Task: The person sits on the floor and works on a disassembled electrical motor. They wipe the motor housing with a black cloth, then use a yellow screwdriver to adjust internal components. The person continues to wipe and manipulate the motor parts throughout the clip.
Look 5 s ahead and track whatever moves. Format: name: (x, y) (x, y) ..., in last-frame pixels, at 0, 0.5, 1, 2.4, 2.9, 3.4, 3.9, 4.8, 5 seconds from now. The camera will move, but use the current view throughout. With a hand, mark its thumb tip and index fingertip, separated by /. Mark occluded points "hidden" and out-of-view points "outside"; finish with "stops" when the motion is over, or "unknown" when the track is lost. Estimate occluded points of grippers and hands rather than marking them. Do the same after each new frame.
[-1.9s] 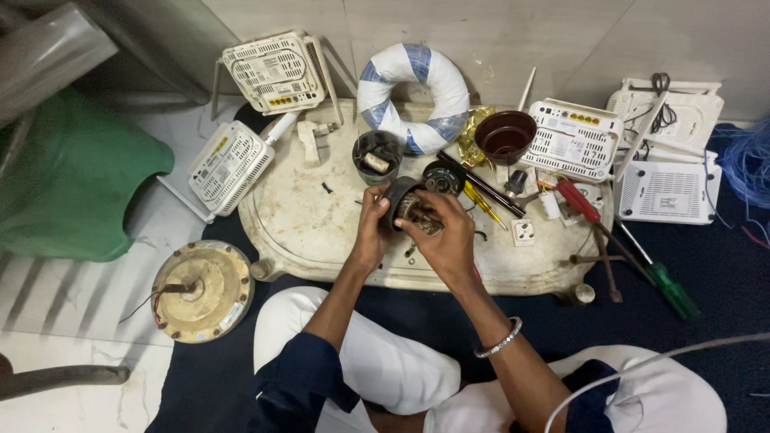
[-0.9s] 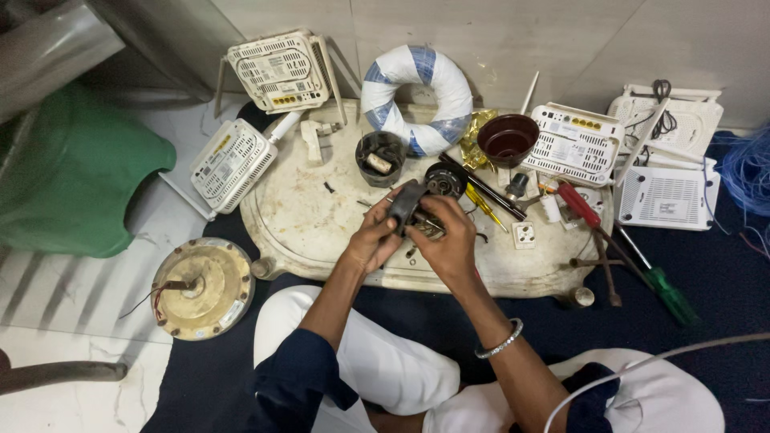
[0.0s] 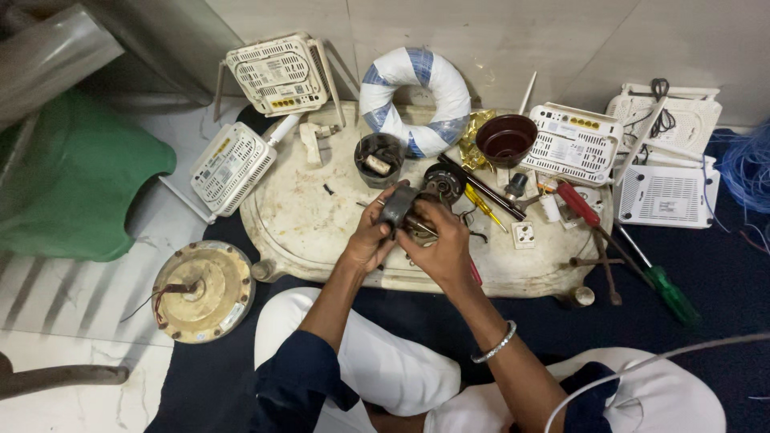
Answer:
left hand: (387, 227)/(406, 182) (384, 221)/(401, 184) (385, 219)/(405, 186) (382, 218)/(393, 189) (389, 224)/(389, 196) (395, 226)/(391, 194) (408, 235)/(398, 200) stops

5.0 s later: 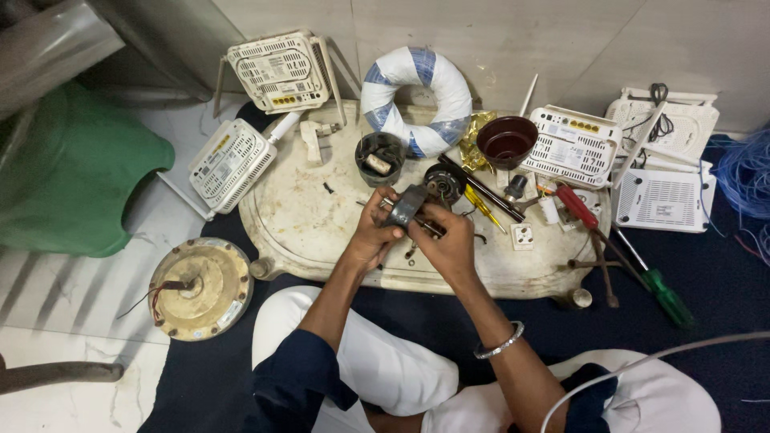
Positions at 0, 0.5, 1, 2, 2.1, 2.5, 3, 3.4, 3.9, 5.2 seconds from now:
left hand: (404, 232)/(396, 199) (386, 194)/(397, 191) (378, 191)/(385, 192) (382, 196)/(384, 195) (383, 195)/(387, 196) (380, 194)/(380, 195) (380, 191)/(389, 192) (381, 192)/(386, 193) (381, 192)/(383, 193) (369, 186)/(392, 185)
right hand: (409, 222)/(413, 205) (407, 226)/(409, 204) (399, 226)/(417, 197) stops

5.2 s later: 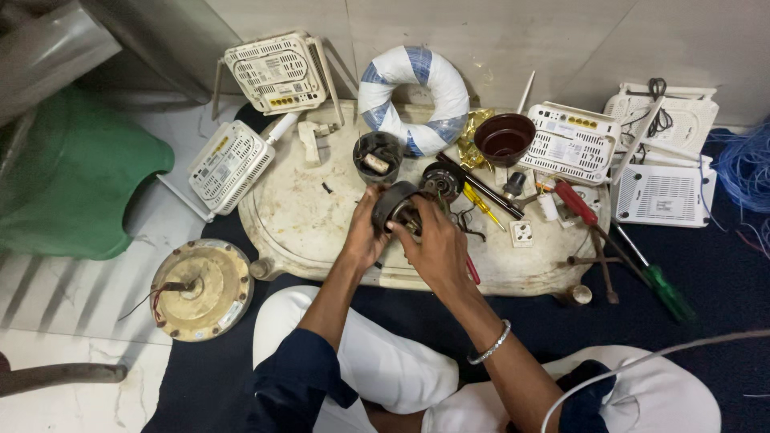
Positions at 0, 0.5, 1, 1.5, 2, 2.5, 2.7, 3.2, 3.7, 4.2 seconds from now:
black round motor housing cover: (393, 207) (403, 209) (395, 205) (372, 196) (376, 200) (393, 207) (391, 206) (388, 202) stops
metal motor rotor with shaft: (407, 216) (412, 220) (410, 219) (418, 211) (430, 200) (426, 199) (424, 204) (416, 212) (416, 215) (412, 218)
left hand: (368, 188)/(390, 187) (385, 201)/(402, 196) (374, 193)/(392, 194) (329, 190)/(381, 180) (328, 189)/(389, 181) (355, 195)/(405, 193) (352, 195)/(406, 191) (350, 192)/(396, 190) (353, 193)/(378, 189) (353, 190)/(382, 193)
right hand: (393, 227)/(415, 199) (398, 229)/(415, 200) (396, 231)/(413, 197) (403, 222)/(423, 192) (416, 210)/(442, 181) (411, 213)/(429, 178) (406, 220)/(426, 185) (398, 227)/(418, 194) (396, 225)/(421, 194) (396, 229)/(417, 200)

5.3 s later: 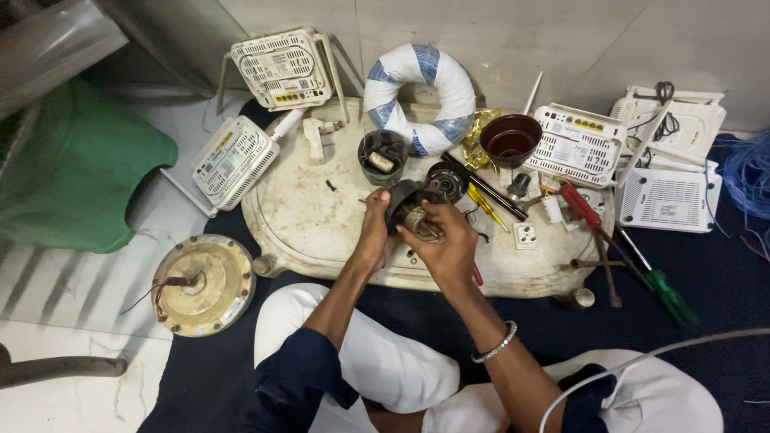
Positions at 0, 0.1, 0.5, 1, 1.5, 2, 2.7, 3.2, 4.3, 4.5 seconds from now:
left hand: (384, 195)/(392, 191) (388, 197)/(395, 192) (397, 199)/(399, 190) (409, 227)/(394, 179) (406, 225)/(391, 192) (375, 195)/(388, 188) (355, 192)/(387, 183) (425, 225)/(389, 192) (377, 194)/(381, 199) (373, 193)/(374, 206)
right hand: (403, 229)/(425, 206) (405, 226)/(428, 210) (405, 227)/(427, 203) (406, 229)/(423, 205) (417, 213)/(417, 195) (399, 229)/(415, 196) (396, 228)/(416, 197) (408, 233)/(420, 202) (393, 230)/(415, 211) (392, 231)/(414, 210)

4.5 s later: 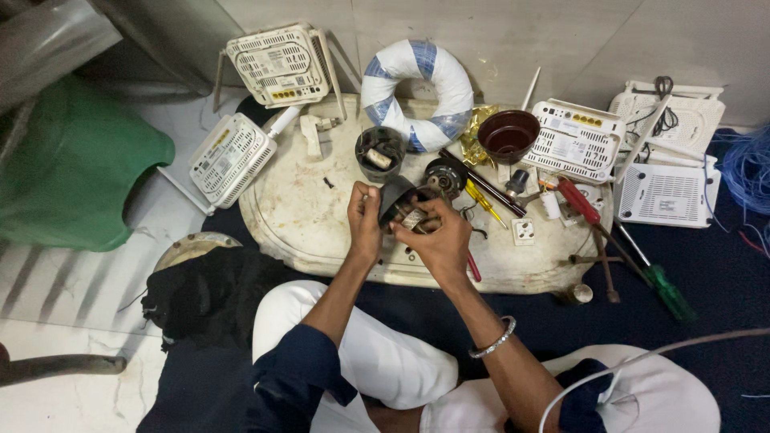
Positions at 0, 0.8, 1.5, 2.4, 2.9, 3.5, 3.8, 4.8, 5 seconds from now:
black round motor housing cover: (399, 201) (401, 200) (365, 191) (369, 195) (381, 202) (377, 209) (375, 210) (357, 236) (357, 236)
metal motor rotor with shaft: (413, 218) (415, 217) (420, 212) (402, 227) (399, 235) (403, 236) (402, 233) (383, 259) (383, 259)
left hand: (373, 188)/(375, 201) (374, 186)/(376, 202) (333, 179)/(358, 173) (334, 187)/(369, 181) (358, 181)/(369, 195) (390, 203)/(370, 187) (389, 204)/(365, 185) (300, 248)/(280, 225) (276, 248)/(261, 231)
right hand: (393, 226)/(415, 204) (400, 221)/(409, 214) (402, 220)/(428, 205) (388, 241)/(403, 220) (391, 246)/(397, 233) (396, 234)/(397, 217) (393, 235)/(397, 215) (322, 257)/(320, 232) (317, 237)/(323, 222)

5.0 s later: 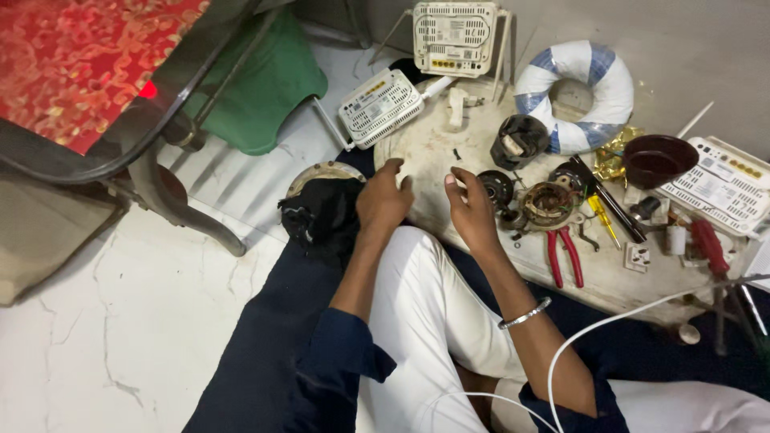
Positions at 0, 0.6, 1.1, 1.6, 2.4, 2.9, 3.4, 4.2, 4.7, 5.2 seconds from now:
black cloth: (325, 215) (327, 207) (467, 158) (540, 175) (585, 196) (592, 207) (565, 206) (582, 178) (627, 163) (621, 164)
left hand: (409, 178)/(399, 160) (382, 192)/(381, 181) (497, 160)/(497, 136) (521, 148)/(516, 141) (561, 130)/(563, 137) (569, 162)/(587, 143) (585, 118)/(598, 109) (563, 170)/(578, 128) (612, 189)/(642, 134) (590, 207)/(614, 176)
right hand: (449, 180)/(453, 170) (406, 204)/(410, 172) (504, 164)/(515, 146) (600, 168)/(572, 165) (697, 183)/(666, 168) (702, 167)/(661, 172) (625, 215)/(603, 222) (641, 187)/(639, 164) (611, 194)/(634, 163) (609, 187)/(646, 150)

